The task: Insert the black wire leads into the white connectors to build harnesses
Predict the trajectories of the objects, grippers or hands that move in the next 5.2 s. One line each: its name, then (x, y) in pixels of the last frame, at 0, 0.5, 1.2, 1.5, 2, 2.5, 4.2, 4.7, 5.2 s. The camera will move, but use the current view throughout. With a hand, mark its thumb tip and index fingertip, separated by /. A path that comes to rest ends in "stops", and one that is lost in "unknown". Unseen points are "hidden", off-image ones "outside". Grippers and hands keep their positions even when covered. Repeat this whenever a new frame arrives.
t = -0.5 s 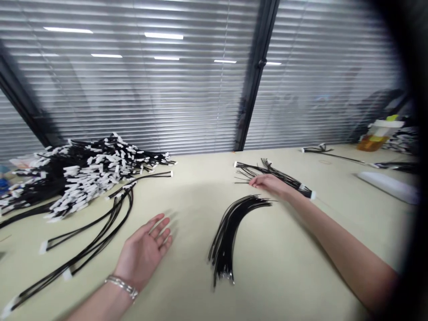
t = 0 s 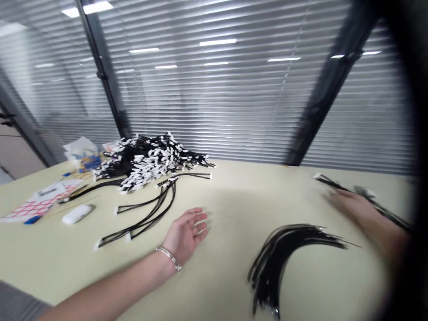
long black wire harness with white connectors: (187, 175) (184, 174) (174, 171) (223, 210) (227, 211) (230, 248) (234, 222) (208, 218) (182, 214)
left hand: (199, 214)/(202, 212) (177, 175)/(178, 173) (181, 165)/(182, 165) (222, 246)/(206, 242) (213, 235)/(208, 239) (210, 264)/(222, 263) (218, 275)/(225, 264) unknown

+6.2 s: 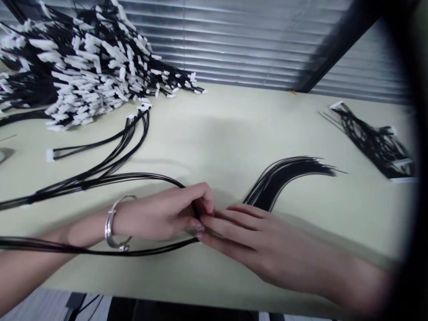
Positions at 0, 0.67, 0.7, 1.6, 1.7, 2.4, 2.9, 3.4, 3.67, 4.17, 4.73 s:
long black wire harness with white connectors: (150, 176) (153, 179) (153, 182) (158, 185) (158, 186) (167, 189) (176, 190) (173, 182) stops
single black wire lead: hidden hidden hidden hidden hidden hidden hidden hidden hidden (271, 174) (269, 193)
left hand: (198, 222)/(211, 216) (205, 245)/(208, 221) (204, 252)/(209, 221) (207, 241)/(206, 216) (207, 246)/(207, 213) (214, 243)/(215, 210) (224, 252)/(237, 231) (216, 253)/(229, 218) (221, 250)/(227, 219) (219, 260)/(229, 221) (221, 260)/(230, 218)
right hand: (238, 245)/(201, 235) (240, 248)/(213, 232) (240, 248)/(213, 232) (239, 251)/(214, 236) (240, 252)/(214, 235) (242, 240)/(224, 233) (237, 250)/(235, 249) (243, 251)/(230, 244) (268, 212)/(251, 208) (260, 209)/(248, 213) (254, 228)/(234, 218)

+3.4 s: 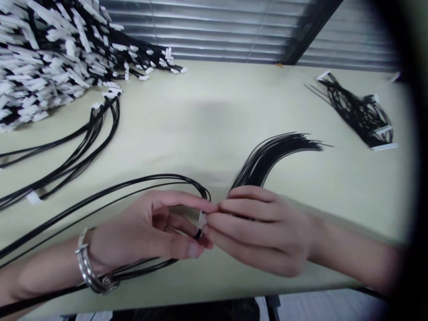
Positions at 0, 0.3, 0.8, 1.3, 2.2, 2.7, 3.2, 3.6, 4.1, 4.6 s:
single black wire lead: hidden hidden (256, 156) (253, 178) (255, 217) (256, 231) (257, 234) (257, 236) (260, 223) (253, 181)
left hand: (197, 252)/(212, 210) (203, 249)/(211, 210) (202, 260)/(214, 213) (203, 259)/(214, 210) (207, 260)/(216, 211) (207, 266)/(218, 217) (205, 271)/(219, 219) (207, 268)/(220, 218) (206, 263)/(217, 217) (205, 250)/(211, 207)
right hand: (228, 245)/(215, 239) (254, 198)/(236, 196) (247, 194)/(235, 201) (239, 218)/(216, 210) (245, 239)/(216, 236) (244, 244)/(209, 244) unknown

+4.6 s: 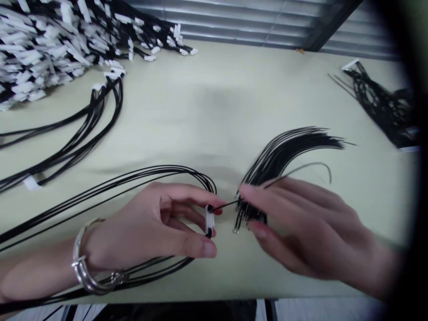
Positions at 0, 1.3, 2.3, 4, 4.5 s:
long black wire harness with white connectors: (144, 172) (140, 185) stops
single black wire lead: (278, 179) (231, 145) (232, 150) (237, 152) (235, 153)
single black wire lead: hidden hidden (275, 186) (257, 170) (248, 161)
left hand: (217, 252)/(223, 205) (223, 255)/(223, 200) (224, 262)/(228, 195) (214, 247)/(224, 190) (219, 250)/(224, 186)
right hand: (253, 228)/(235, 215) (265, 213)/(250, 219) (249, 237)/(232, 247) unknown

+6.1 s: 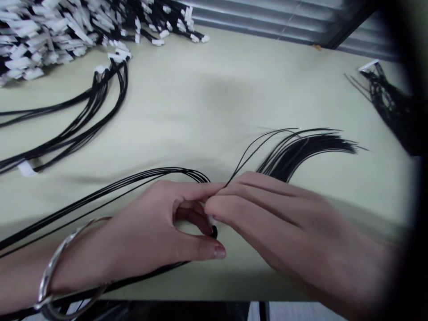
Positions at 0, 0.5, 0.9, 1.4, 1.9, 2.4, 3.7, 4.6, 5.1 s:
single black wire lead: (255, 152) (258, 156) (257, 156) (257, 156) (263, 159) stops
single black wire lead: hidden (249, 204) (247, 207) (246, 210) hidden hidden (224, 202) (271, 171) (266, 171)
left hand: (222, 246)/(244, 210) (227, 254)/(241, 193) (226, 230)/(242, 194) (226, 254)/(235, 188) (224, 250)/(235, 190) (222, 254)/(242, 194) (226, 252)/(235, 191) (227, 247)/(231, 188) (226, 248)/(234, 188)
right hand: (236, 215)/(221, 237) (232, 211)/(231, 218) unknown

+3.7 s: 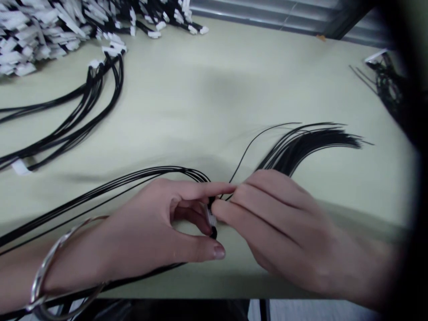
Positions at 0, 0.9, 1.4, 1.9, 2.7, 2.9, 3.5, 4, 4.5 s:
single black wire lead: (248, 146) (249, 146) (249, 145) (248, 145) (248, 144) (248, 144) (241, 140) (245, 140) (246, 140)
single black wire lead: (267, 154) (268, 152) (266, 153) (268, 151) (267, 148) (262, 144) (253, 136) (259, 140) (261, 143)
single black wire lead: (224, 201) (272, 168) (267, 168) (271, 167) (273, 152) (275, 151) (271, 150) (280, 154) (268, 139)
single black wire lead: hidden hidden hidden hidden (309, 175) (311, 181) (251, 139) (262, 136) (264, 140)
left hand: (226, 251)/(236, 188) (227, 247)/(232, 186) (226, 248)/(235, 185) (227, 247)/(234, 186) (228, 248)/(233, 184) (229, 247)/(230, 183) (230, 231)/(226, 176) (235, 237)/(229, 180) (231, 239)/(226, 182)

